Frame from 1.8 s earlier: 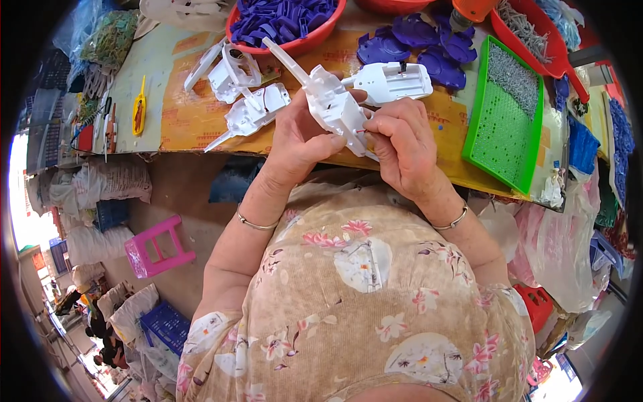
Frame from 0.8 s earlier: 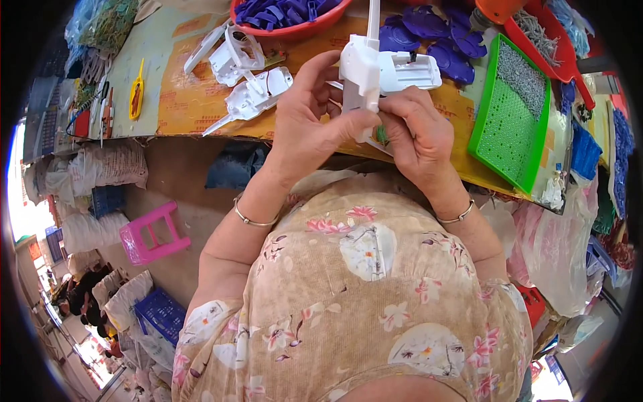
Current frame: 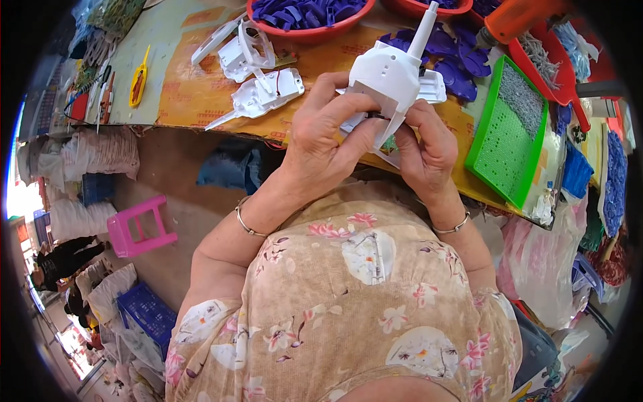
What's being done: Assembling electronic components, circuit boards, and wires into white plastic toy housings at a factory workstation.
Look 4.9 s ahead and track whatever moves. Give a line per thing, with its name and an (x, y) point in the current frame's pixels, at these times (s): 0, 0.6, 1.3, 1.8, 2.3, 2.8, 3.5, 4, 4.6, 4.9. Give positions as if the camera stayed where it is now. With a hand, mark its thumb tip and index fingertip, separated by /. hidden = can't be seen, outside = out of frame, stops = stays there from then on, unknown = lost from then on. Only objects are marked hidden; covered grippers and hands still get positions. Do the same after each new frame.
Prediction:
white toy back shell with antenna: (385, 82) (369, 87) (345, 90) (320, 88) (325, 84) (313, 81) (306, 67) (275, 80) hidden hidden
white toy front shell with speaker and circuit board: (387, 153) (384, 151) (379, 148) (377, 141) (381, 140) (372, 136) (375, 132) (375, 133) (302, 43) (302, 43)
left hand: (376, 129)/(376, 107) (364, 119)/(365, 105) (355, 108)/(357, 106) (361, 101)/(362, 98) (366, 102)/(365, 99) (343, 105)/(346, 97) (350, 118)/(344, 113) (333, 97)/(329, 74) (259, 84)/(293, 72) (252, 90)/(293, 68)
right hand: (394, 124)/(396, 117) (395, 122)/(393, 113) (393, 120)/(395, 110) (412, 119)/(411, 110) (417, 118)/(415, 107) (405, 119)/(406, 112) (406, 114)/(405, 108) (408, 119)/(409, 112) (416, 125)/(422, 113) (413, 120)/(419, 111)

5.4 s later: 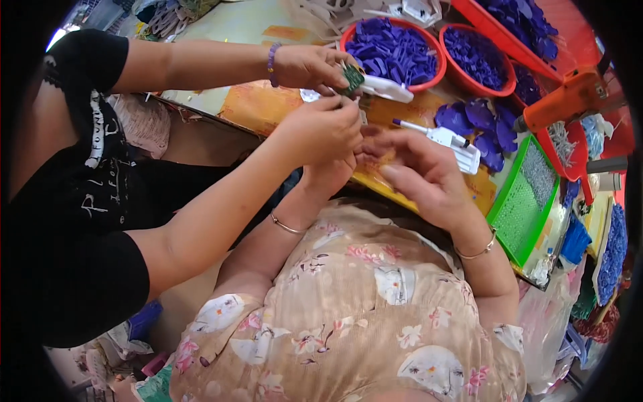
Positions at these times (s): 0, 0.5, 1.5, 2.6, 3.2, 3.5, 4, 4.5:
left hand: (323, 121)/(359, 108) (313, 124)/(356, 118) (297, 123)/(333, 117) (294, 129)/(334, 126) (393, 202)/(395, 200) (409, 209)/(409, 191) (411, 195)/(409, 184) (405, 227)/(404, 208)
right hand: (386, 168)/(375, 141) (433, 217)/(434, 211) (435, 226)/(440, 225) (433, 225)/(439, 224) (459, 235)/(460, 215) (464, 232)/(467, 227) stops

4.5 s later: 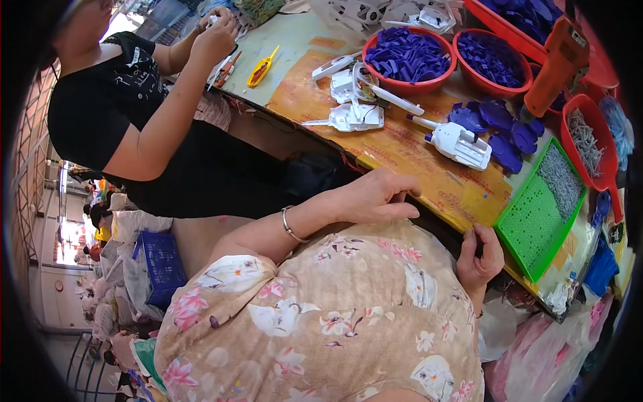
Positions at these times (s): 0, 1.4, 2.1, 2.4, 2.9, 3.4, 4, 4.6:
white toy front shell with speaker and circuit board: (396, 99) (396, 99) (299, 67) (300, 74) stops
left hand: (411, 216)/(413, 198) (400, 158)/(406, 135) (292, 79)/(288, 71) (320, 100)/(319, 84) (425, 203)/(428, 191) (435, 253)/(472, 241) (458, 220)/(482, 218) (441, 180)/(465, 158)
right hand: (473, 231)/(477, 226) (475, 246)/(479, 242) (478, 245)/(480, 243) (480, 241)/(481, 237) (471, 240)/(475, 241) (437, 210)/(441, 203) (440, 208)/(441, 209) (431, 217)/(439, 221)

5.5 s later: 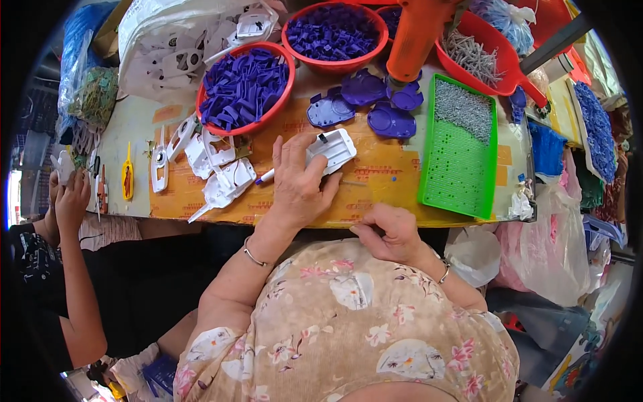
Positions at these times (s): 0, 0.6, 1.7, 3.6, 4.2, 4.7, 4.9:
white and purple toy walkie-talkie: (325, 154) (325, 153) (326, 155) (341, 192) stops
left hand: (332, 173)/(323, 164) (326, 178)/(319, 136) (304, 183)/(302, 160) (306, 222)/(299, 207) (312, 225)/(306, 211) stops
right hand: (356, 228)/(366, 228) (357, 228)/(365, 227) (362, 218)/(367, 213) (357, 217)/(368, 192) stops

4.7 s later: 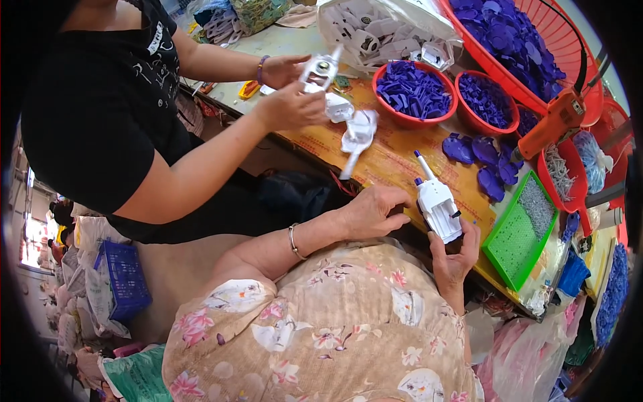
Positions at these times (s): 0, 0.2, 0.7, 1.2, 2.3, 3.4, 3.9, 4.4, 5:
white and purple toy walkie-talkie: (439, 209) (438, 210) (437, 210) (437, 210) (439, 193) (433, 190) (449, 224) (443, 218) (439, 195)
left hand: (404, 219)/(407, 206) (404, 220)/(407, 206) (402, 218)/(405, 206) (403, 216)/(406, 205) (432, 196)/(442, 168) (428, 182)/(433, 164) (425, 226)/(455, 209) (419, 226)/(448, 207) (426, 192)/(437, 180)
right hand: (434, 235)/(460, 221) (433, 236)/(459, 220) (433, 236)/(458, 220) (435, 236)/(458, 220) (430, 231)/(454, 213) (426, 229)/(440, 220) (440, 226)/(456, 216) stops

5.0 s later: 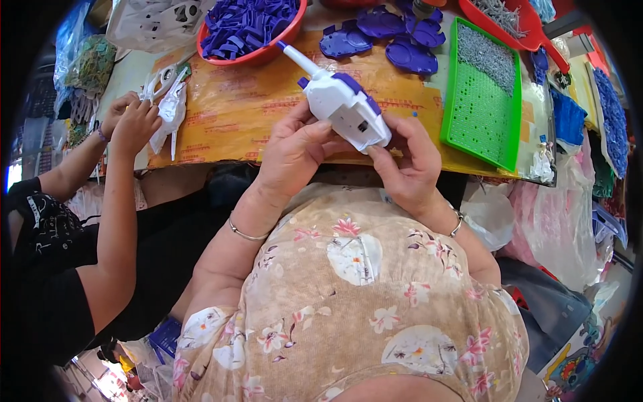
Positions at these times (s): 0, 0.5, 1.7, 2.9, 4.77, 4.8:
white and purple toy walkie-talkie: (347, 111) (339, 119) (347, 131) (357, 124) (308, 85) (308, 85)
left hand: (326, 120)/(335, 94) (329, 117)/(328, 93) (354, 139)/(351, 103) (357, 137)/(354, 98) (274, 189)/(271, 173) (276, 189)/(272, 173)
right hand: (372, 148)/(382, 121) (367, 162)/(377, 139) (355, 160)/(355, 101) (350, 145)/(351, 88) (404, 163)/(402, 156) (405, 163)/(402, 156)

